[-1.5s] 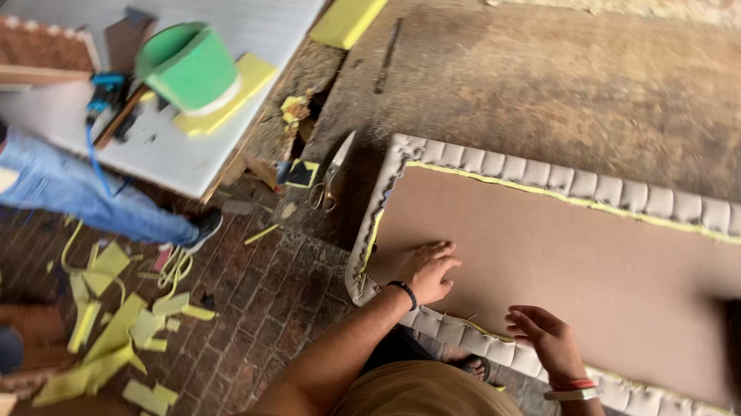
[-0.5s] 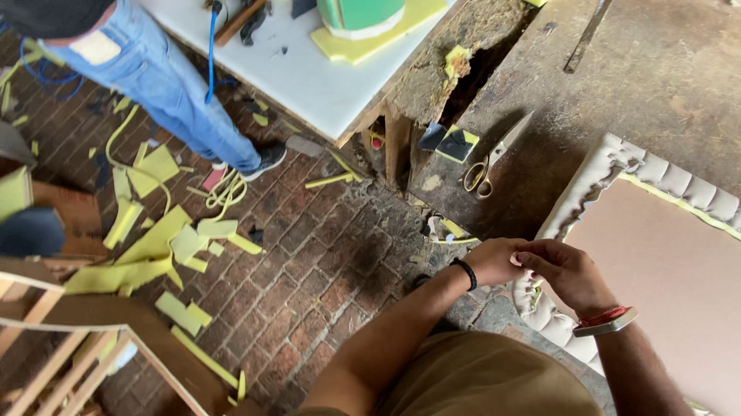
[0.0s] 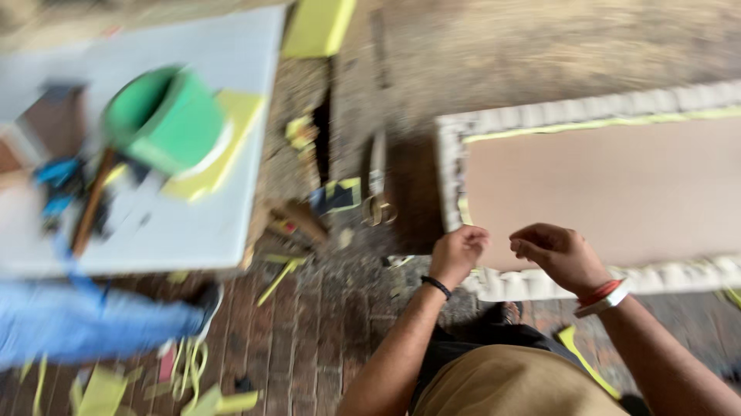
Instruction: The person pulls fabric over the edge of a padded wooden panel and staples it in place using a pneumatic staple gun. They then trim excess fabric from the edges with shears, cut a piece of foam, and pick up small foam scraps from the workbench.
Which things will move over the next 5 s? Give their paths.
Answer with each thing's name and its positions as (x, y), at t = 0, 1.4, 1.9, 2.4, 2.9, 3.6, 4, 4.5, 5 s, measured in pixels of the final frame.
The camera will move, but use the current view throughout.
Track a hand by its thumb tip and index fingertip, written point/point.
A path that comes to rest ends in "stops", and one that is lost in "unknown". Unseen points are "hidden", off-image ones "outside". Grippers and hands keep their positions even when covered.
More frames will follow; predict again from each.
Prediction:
padded wooden panel with grey quilted edges: (608, 191) (608, 191) (608, 191) (608, 191) (608, 191) (692, 203) outside outside outside
left hand: (485, 239)/(485, 234) (677, 254)/(682, 254) outside outside outside outside/(731, 92) outside outside outside
right hand: (520, 244)/(514, 240) outside outside outside outside outside outside outside outside

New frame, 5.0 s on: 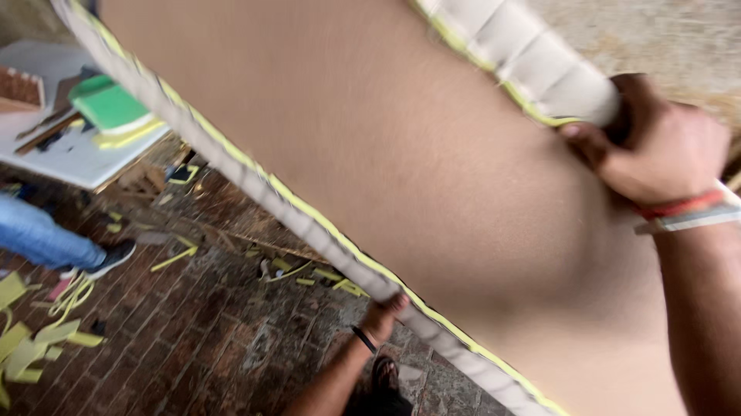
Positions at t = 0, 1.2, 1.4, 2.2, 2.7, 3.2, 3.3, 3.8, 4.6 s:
padded wooden panel with grey quilted edges: (428, 185) (386, 213) (303, 214) stops
large metal shears: (206, 175) (206, 175) (206, 175) (206, 175) (206, 175) (206, 175) (206, 175) (213, 179) (170, 211)
left hand: (407, 296)/(409, 294) (389, 312)/(390, 322) (350, 309)/(355, 313) outside (177, 328)/(185, 331) (193, 263)/(199, 265) (188, 260)/(195, 261) (150, 268)/(161, 268) (154, 227)/(169, 230)
right hand: (567, 130)/(619, 89) (402, 207)/(415, 182) (383, 216)/(388, 197) (193, 411)/(190, 407) (204, 239)/(206, 241) (218, 241)/(219, 244) (214, 226)/(216, 227) (216, 202)/(238, 192) (192, 240)/(196, 240)

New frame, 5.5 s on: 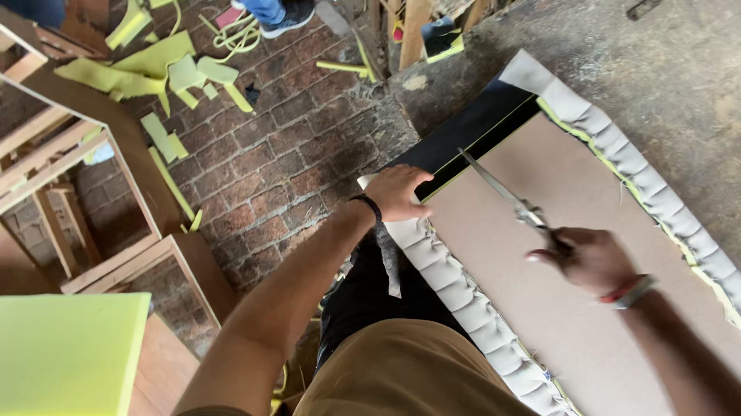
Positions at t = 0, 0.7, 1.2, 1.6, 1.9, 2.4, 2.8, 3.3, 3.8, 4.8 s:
large metal shears: (527, 214) (464, 186) (478, 177) (473, 179) (475, 177) (472, 182) (471, 185) (491, 208) (430, 251) (401, 246)
fabric and foam corner offcut: hidden hidden hidden hidden hidden hidden hidden hidden (377, 231) (361, 224)
left hand: (431, 211)/(430, 176) (425, 201)/(416, 190) (428, 198)/(419, 190) (425, 200)/(417, 189) (422, 196)/(414, 186) (419, 196)/(411, 186) (413, 195)/(406, 187) (379, 208)/(375, 205) (360, 231)/(368, 230) (341, 232)/(348, 233)
right hand: (529, 259)/(549, 248) (508, 200)/(510, 165) (523, 181)/(528, 155) (516, 184)/(522, 159) (520, 184)/(526, 158) (518, 188)/(526, 164) (518, 193)/(531, 169) (542, 229)/(555, 214) (474, 261)/(485, 285) (416, 259)/(431, 282)

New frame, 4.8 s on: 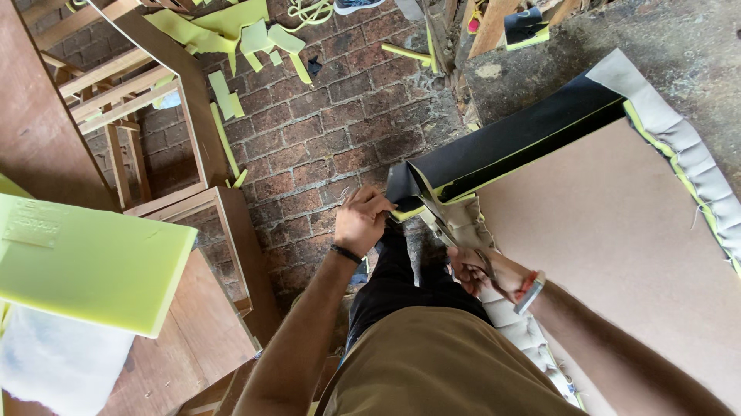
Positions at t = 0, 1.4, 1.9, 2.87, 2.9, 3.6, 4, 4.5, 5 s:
large metal shears: (443, 228) (442, 239) (410, 207) (552, 194) (552, 192) (554, 182) (550, 182) (551, 186) (544, 251)
fabric and foam corner offcut: (403, 202) (389, 177) (380, 164) hidden hidden hidden hidden hidden hidden
left hand: (382, 207)/(389, 209) (367, 173)/(366, 173) (362, 167)/(356, 154) (516, 134)/(537, 128) (526, 133)/(549, 127) (624, 119)/(620, 127) (604, 117)/(600, 120) (590, 121)/(588, 122) (583, 131)/(617, 125)
right hand: (452, 247)/(462, 273) (438, 263)/(445, 282) (392, 234)/(398, 253) (542, 217)/(512, 230) (542, 215)/(512, 228) (539, 202)/(504, 208) (518, 190)/(500, 214) (513, 192)/(502, 218) (505, 253)/(508, 280)

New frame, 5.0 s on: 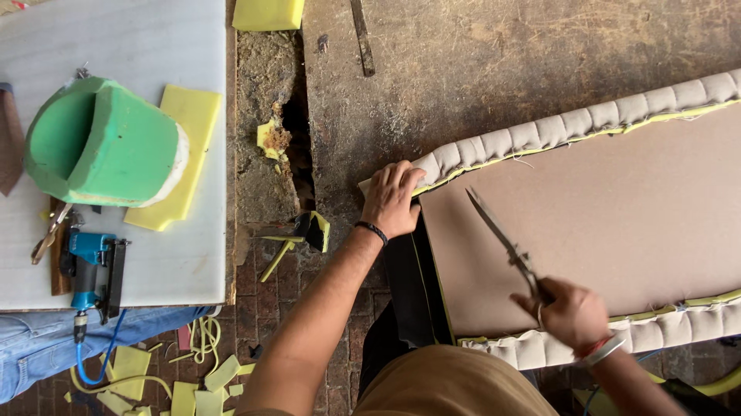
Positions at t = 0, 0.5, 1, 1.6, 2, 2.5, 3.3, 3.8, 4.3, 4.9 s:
large metal shears: (516, 255) (462, 171) (428, 167) (420, 203) (519, 247) (510, 231) (450, 379) (423, 354) (416, 316) (408, 282)
fabric and foam corner offcut: hidden (414, 160) (410, 156) (326, 163) (355, 240) (373, 308) hidden hidden hidden hidden
thin blue-black fabric strip: hidden hidden hidden hidden hidden hidden (414, 334) (406, 335) (386, 330) (362, 284)
left hand: (412, 198)/(417, 177) (421, 160)/(412, 158) (412, 153)/(406, 147) (328, 154)/(319, 152) (360, 217)/(363, 211) (384, 299)/(371, 283) (414, 329)/(412, 338) (408, 341)/(400, 347) (379, 357)/(370, 363) (330, 284)/(333, 299)
right hand: (514, 296)/(542, 299) (488, 204)/(513, 177) (444, 194)/(457, 155) (443, 232)/(467, 229) (506, 280)/(518, 287) (496, 265)/(511, 279) (448, 414)/outside (420, 374)/(433, 390) (408, 336)/(419, 351) (398, 301)/(413, 319)

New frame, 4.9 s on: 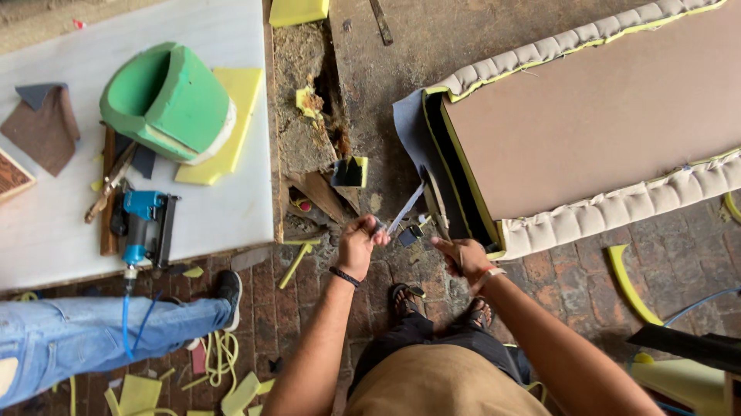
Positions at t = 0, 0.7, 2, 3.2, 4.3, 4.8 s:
large metal shears: (440, 217) (424, 177) (391, 161) (368, 142) stops
thin blue-black fabric strip: (401, 213) (384, 214) (342, 291) hidden hidden hidden
yellow foam scrap with dark fabric: (351, 172) (351, 172) (351, 172) (351, 172) (349, 176) (351, 148)
left hand: (370, 218)/(375, 229) (378, 264)/(375, 276) (336, 282)/(332, 299) (381, 262)/(379, 250) (295, 204)/(284, 190) (314, 216)/(263, 192)
right hand: (433, 236)/(449, 255) (417, 199)/(430, 218) (384, 186)/(395, 200) (440, 231)/(440, 231) (366, 195)/(377, 188) (372, 156)/(376, 148)

